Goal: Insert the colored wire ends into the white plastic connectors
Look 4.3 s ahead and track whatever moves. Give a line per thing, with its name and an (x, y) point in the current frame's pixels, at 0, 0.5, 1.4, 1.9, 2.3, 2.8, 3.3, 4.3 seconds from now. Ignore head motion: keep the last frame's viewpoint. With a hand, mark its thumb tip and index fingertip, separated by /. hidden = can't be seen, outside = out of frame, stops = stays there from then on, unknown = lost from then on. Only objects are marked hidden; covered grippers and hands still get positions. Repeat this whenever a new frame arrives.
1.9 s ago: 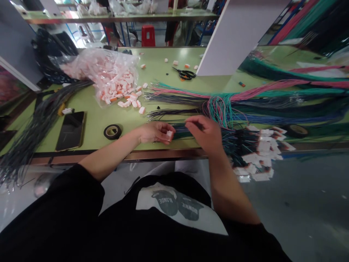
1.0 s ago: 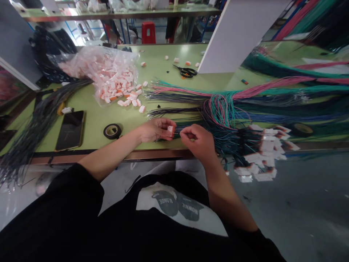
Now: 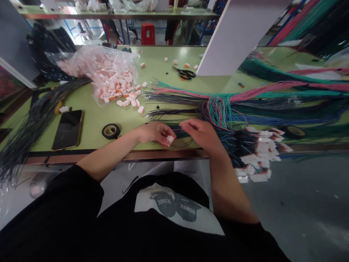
white plastic connector: (170, 139) (169, 144) (169, 133) (169, 129) (168, 129) (170, 129) (170, 132) (168, 135)
blue wire: hidden (175, 120) (191, 112) (179, 130) (178, 133) (177, 133) hidden hidden
left hand: (172, 146)/(175, 139) (167, 150)/(174, 145) (171, 138)/(173, 131) (171, 135)/(173, 127) (171, 135)/(172, 127) (173, 136)/(173, 128) (172, 138)/(173, 130) (170, 141)/(172, 133)
right hand: (181, 125)/(177, 128) (178, 120)/(176, 121) (191, 113)/(187, 116) (183, 131)/(181, 134) (183, 134)/(180, 137) (180, 134)/(179, 138) (177, 125)/(176, 132) (181, 110)/(179, 111)

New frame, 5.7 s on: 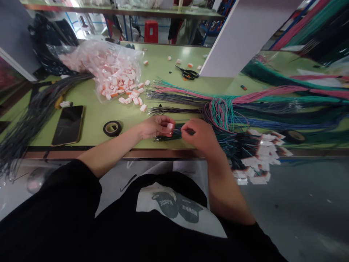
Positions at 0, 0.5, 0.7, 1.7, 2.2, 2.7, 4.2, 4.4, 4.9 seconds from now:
gray wire: hidden hidden hidden hidden (174, 102) (172, 99) (178, 121) (177, 123) (175, 124)
right hand: (184, 130)/(183, 134) (181, 130)/(180, 135) (177, 131)/(177, 136) (178, 124)/(178, 129) (177, 102)/(175, 103) (176, 101)/(174, 103) (180, 122)/(179, 125) (180, 123)/(179, 126) (178, 123)/(177, 127)

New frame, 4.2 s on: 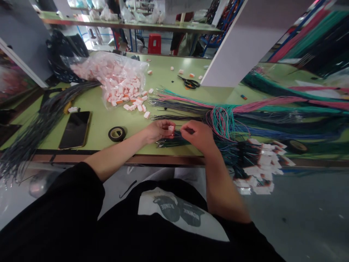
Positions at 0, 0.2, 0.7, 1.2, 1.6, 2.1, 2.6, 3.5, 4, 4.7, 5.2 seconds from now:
pink wire: hidden hidden hidden hidden (185, 104) (191, 100) (195, 97) (180, 128) (176, 129) (176, 128) hidden
right hand: (182, 130)/(181, 132) (182, 130)/(181, 133) (180, 130)/(179, 134) (184, 118)/(181, 122) (187, 106)/(185, 107) (194, 99)/(192, 98) (198, 96)/(194, 99) (182, 128)/(181, 131) (177, 129)/(176, 132) (176, 130)/(175, 133) (196, 96)/(193, 97)

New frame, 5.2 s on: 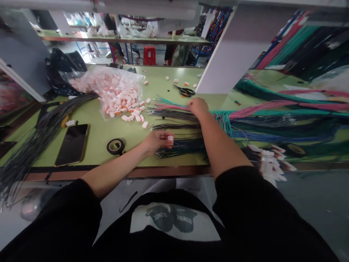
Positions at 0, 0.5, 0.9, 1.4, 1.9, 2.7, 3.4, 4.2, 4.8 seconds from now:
turquoise wire: (189, 106) (187, 107) (185, 108) (196, 98) (197, 99) (200, 105) (203, 111) (176, 124) (176, 132)

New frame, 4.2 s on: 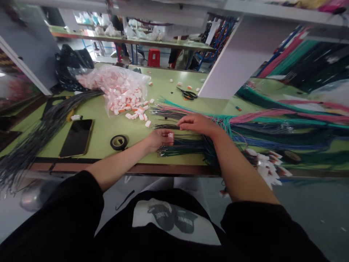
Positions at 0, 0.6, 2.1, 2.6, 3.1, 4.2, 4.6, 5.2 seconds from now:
turquoise wire: (178, 124) (178, 133) hidden hidden hidden hidden hidden hidden
turquoise wire: hidden hidden (202, 109) (197, 110) (193, 105) (179, 129) (177, 131) (176, 133)
right hand: (179, 126)/(176, 125) (181, 133)/(179, 135) (204, 110)/(202, 110) (200, 109)/(199, 108) (196, 106)/(193, 108) (181, 129)/(180, 130) (180, 131)/(178, 132) (179, 132)/(177, 134)

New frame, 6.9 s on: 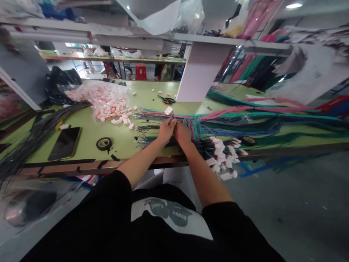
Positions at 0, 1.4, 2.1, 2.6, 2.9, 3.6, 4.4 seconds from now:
white plastic connector: (168, 111) (192, 117) (193, 112) (195, 112) (195, 112) (189, 115) (199, 112)
black tape roll: (248, 141) (246, 147) (198, 124) (195, 126) (196, 124) (189, 112) (198, 123)
bunch of colored wires: (176, 122) (183, 125) (188, 125) (189, 126) (189, 127) (187, 128) (190, 127)
left hand: (175, 119)/(174, 124) (185, 126)/(183, 132) (186, 124)/(184, 124) (185, 126)/(185, 126) (188, 125)/(186, 126) (187, 122)/(184, 124) (189, 124)/(189, 124)
right hand: (175, 123)/(173, 126) (245, 135)/(240, 137) (194, 125)/(191, 123) (190, 124)/(189, 124) (192, 123)/(189, 124) (190, 120)/(186, 123) (190, 115)/(191, 116)

